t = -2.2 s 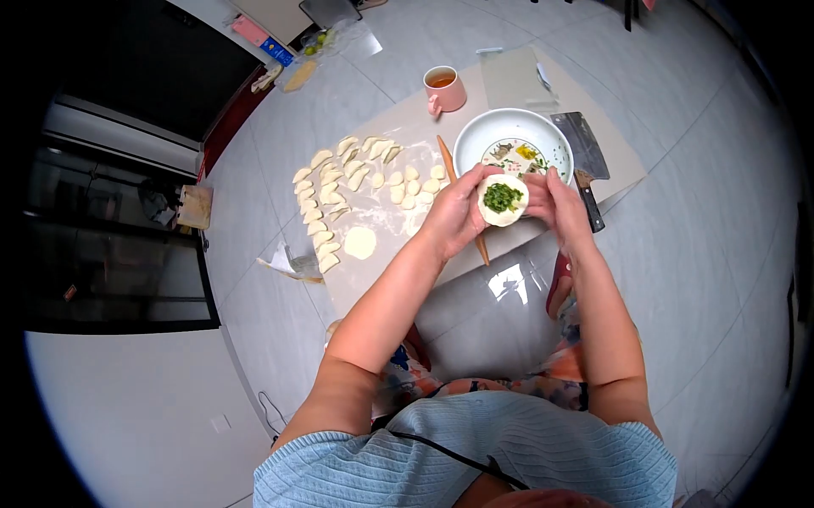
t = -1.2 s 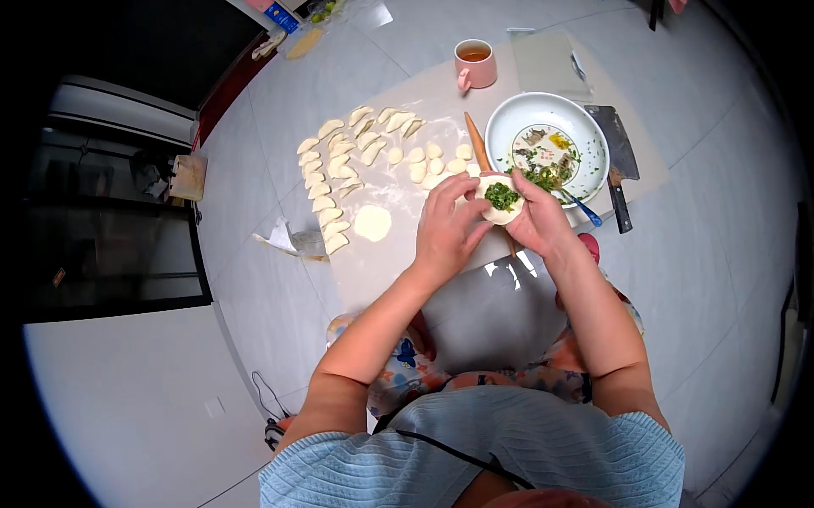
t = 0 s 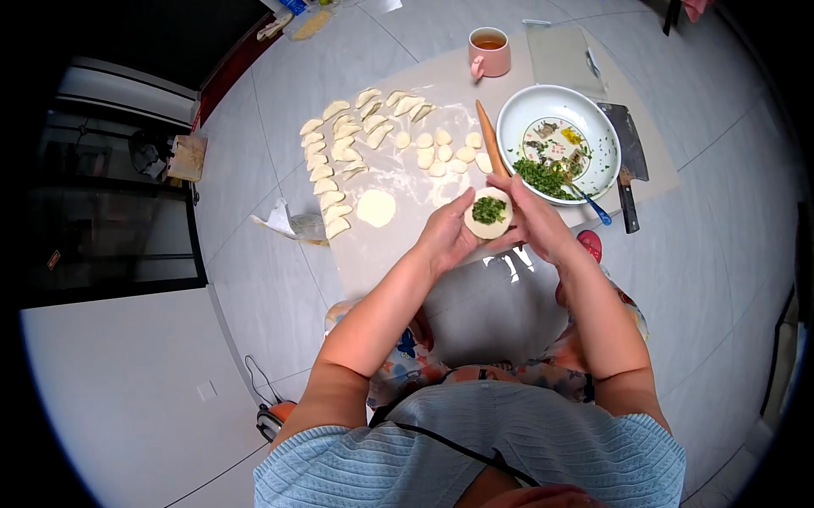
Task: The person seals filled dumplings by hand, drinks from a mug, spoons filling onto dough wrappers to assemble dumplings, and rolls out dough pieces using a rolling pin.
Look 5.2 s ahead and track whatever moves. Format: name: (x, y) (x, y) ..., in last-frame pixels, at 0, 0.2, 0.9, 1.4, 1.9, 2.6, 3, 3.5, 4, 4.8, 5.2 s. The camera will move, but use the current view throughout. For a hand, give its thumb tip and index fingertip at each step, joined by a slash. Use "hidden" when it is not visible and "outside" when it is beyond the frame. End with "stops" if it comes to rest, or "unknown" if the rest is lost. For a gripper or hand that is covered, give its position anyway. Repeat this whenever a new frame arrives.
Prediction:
dumpling wrapper with green filling: (488, 212) (477, 199) (489, 198) (485, 200) (492, 198) (537, 149) (545, 149) (537, 143) (541, 180) (503, 190) (495, 192)
metal spoon with blue handle: (584, 197) (582, 192) (576, 172) (580, 170) (591, 156) (585, 161) (586, 164) (601, 172) (599, 183) (595, 188) (595, 188)
left hand: (467, 188)/(493, 191) (460, 179)/(484, 181) (471, 176)/(492, 179) (464, 178)/(488, 178) (473, 179)/(497, 180) (514, 135)/(541, 132) (523, 136)/(547, 133) (515, 129)/(541, 127) (519, 150)/(552, 155) (488, 215)/(493, 202) (494, 212)/(492, 203)
right hand: (516, 176)/(489, 183) (558, 177)/(559, 176) (599, 187)/(602, 187) (604, 182)/(604, 183) (615, 175)/(614, 175) (613, 176)/(612, 172) (612, 178)/(612, 174) (619, 183)/(621, 183) (611, 186)/(617, 185) (532, 155)/(488, 161) (515, 165)/(485, 165)

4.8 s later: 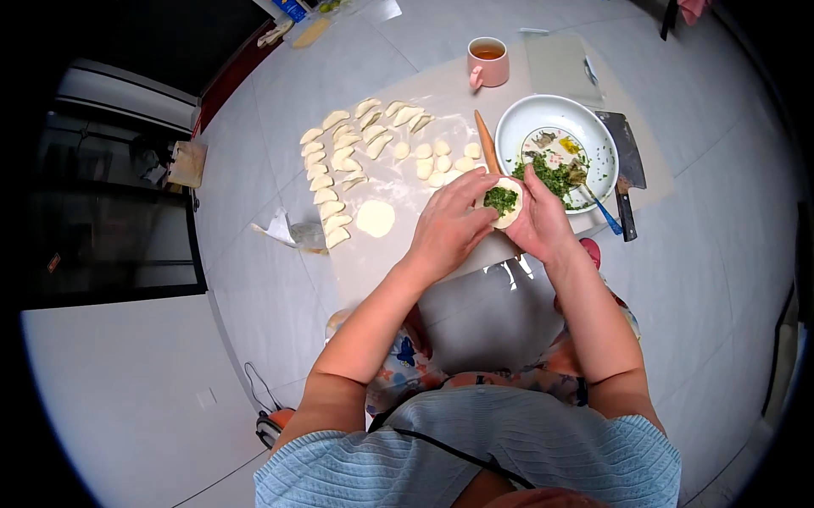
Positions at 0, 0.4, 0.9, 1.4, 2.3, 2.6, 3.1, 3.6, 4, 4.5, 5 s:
dumpling wrapper with green filling: (501, 202) (493, 205) (488, 208) (487, 215) (497, 196) (491, 198) (487, 208) (491, 216) (496, 225) (486, 200) (478, 201)
left hand: (487, 228)/(491, 215) (492, 224)/(490, 215) (478, 202)/(479, 194) (474, 209)/(477, 202) (478, 204)/(479, 185) (477, 202)/(480, 186) (471, 201)/(472, 190) (477, 213)/(484, 202) (481, 223)/(490, 220) (470, 197)/(476, 182) (479, 207)/(472, 188)
right hand: (530, 167)/(486, 173) (513, 177)/(483, 177) (483, 211)/(471, 192) (476, 227)/(472, 182) (488, 212)/(484, 196) (484, 211)/(478, 198) (480, 220)/(474, 211) (478, 227)/(470, 217) (476, 238)/(466, 230) (484, 220)/(475, 195) (491, 205)/(491, 184)

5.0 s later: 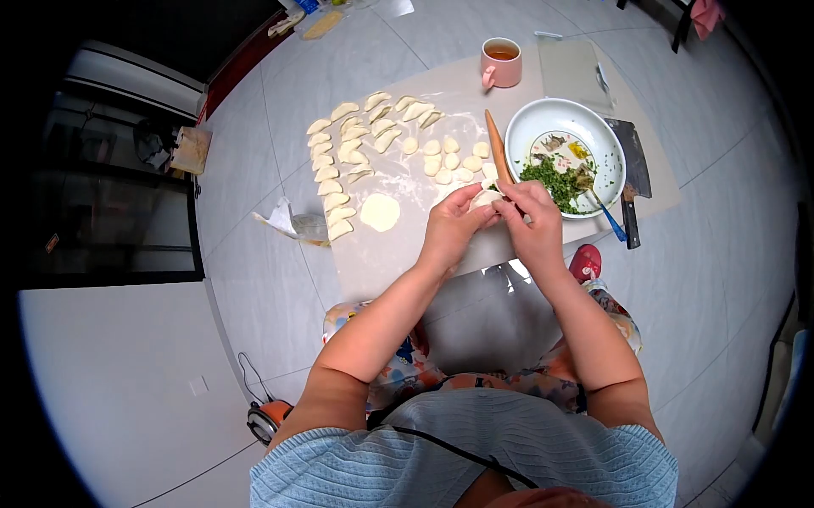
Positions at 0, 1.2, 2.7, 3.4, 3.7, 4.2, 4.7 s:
dumpling wrapper with green filling: (487, 199) (483, 213) (485, 239) (421, 182) (385, 159) (393, 157) (393, 157)
round dumpling wrapper: (379, 211) (379, 211) (379, 211) (379, 211) (379, 211) (386, 216) (455, 196)
left hand: (488, 205)/(481, 186) (495, 221)/(492, 189) (487, 205)/(497, 202) (427, 176)/(422, 169) (389, 162)/(386, 155) (381, 209)/(373, 204) (439, 188)/(443, 180)
right hand: (500, 204)/(501, 183) (498, 215)/(497, 205) (479, 220)/(472, 222) (477, 226)/(483, 192) (490, 220)/(487, 200) (595, 194)/(597, 185) (617, 211)/(615, 203)

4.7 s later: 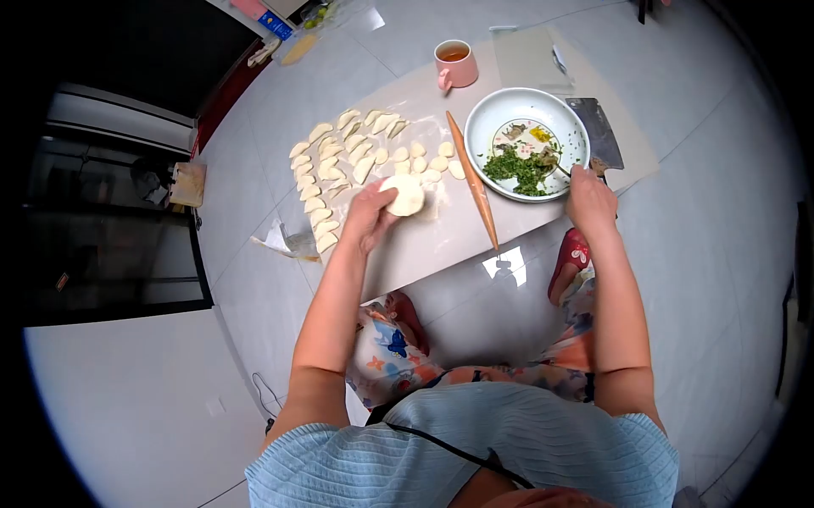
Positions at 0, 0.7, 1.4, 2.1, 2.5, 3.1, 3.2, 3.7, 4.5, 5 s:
round dumpling wrapper: (402, 194) (468, 193) (504, 158) (482, 156) (474, 154) (492, 160) (492, 167) (469, 205) (451, 196) (451, 198)
metal spoon with blue handle: (562, 171) (547, 179) (531, 164) (562, 172) (536, 152) (566, 172) (565, 175) stops
left hand: (401, 191)/(406, 183) (457, 191)/(469, 185) (477, 142)/(502, 144) (458, 138)/(485, 136) (454, 145)/(477, 140) (463, 144)/(490, 145) (461, 145)/(491, 150) (454, 178)/(486, 184) (446, 200)/(441, 189) (464, 218)/(460, 211)
right hand: (579, 186)/(577, 178) (557, 185)/(555, 194) (557, 185)/(543, 168) (583, 182)/(577, 174) (563, 170)/(558, 159) (589, 184)/(585, 181) (587, 188)/(584, 185) (501, 183)/(478, 194) (497, 170)/(462, 178) (490, 176)/(464, 174)

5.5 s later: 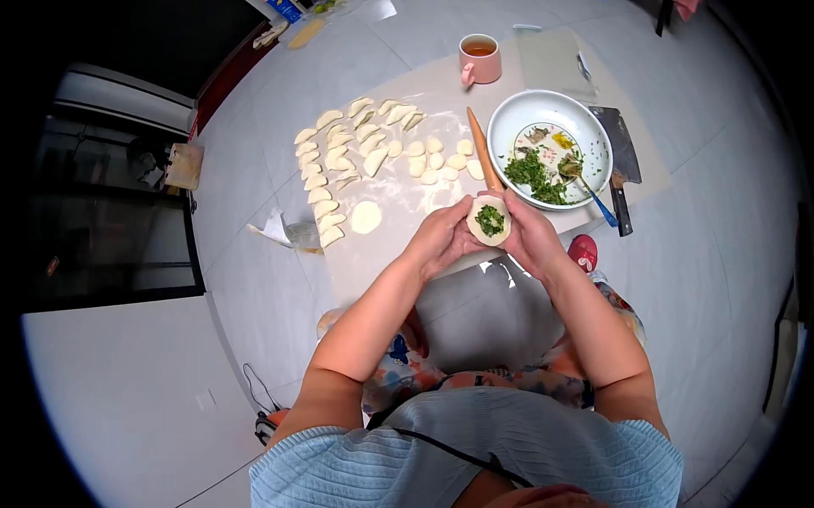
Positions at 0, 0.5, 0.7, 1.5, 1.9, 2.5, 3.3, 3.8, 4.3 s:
round dumpling wrapper: (490, 220) (464, 211) (467, 213) (447, 214) (437, 215) (513, 177) (537, 157) (524, 152) (511, 193)
metal spoon with blue handle: (589, 190) (589, 190) (586, 186) (596, 178) (571, 199) (564, 170) (564, 164) (584, 167) (585, 184)
left hand: (469, 198)/(491, 208) (446, 195)/(464, 195) (449, 195)/(467, 196) unknown
right hand: (510, 193)/(483, 194) (564, 183)/(570, 177) (603, 209)/(605, 191) (612, 189)/(614, 190) (592, 205)/(586, 200) (584, 179)/(567, 178) (584, 182)/(575, 170) (602, 184)/(600, 175) (570, 181)/(552, 178)

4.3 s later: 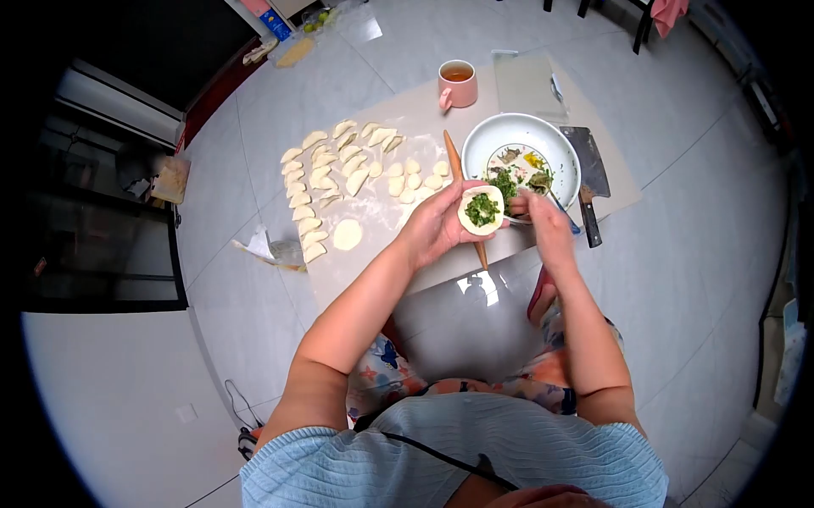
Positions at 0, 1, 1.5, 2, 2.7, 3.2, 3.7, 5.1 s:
round dumpling wrapper: (481, 210) (447, 212) (449, 223) (453, 228) (454, 213) (454, 218) (457, 225) (447, 230)
left hand: (456, 179)/(488, 186) (432, 214)/(431, 210) (433, 219)/(436, 216) (436, 223)/(438, 222) (432, 215)/(435, 205) (434, 217)/(439, 209) (436, 224)/(442, 213) (441, 223)/(448, 212)
right hand: (536, 197)/(520, 195) (448, 209)/(432, 202) (438, 227)/(426, 214) (438, 233)/(430, 212) (442, 221)/(442, 204) (438, 224)/(437, 212) (439, 233)/(433, 224) (438, 231)/(436, 220)

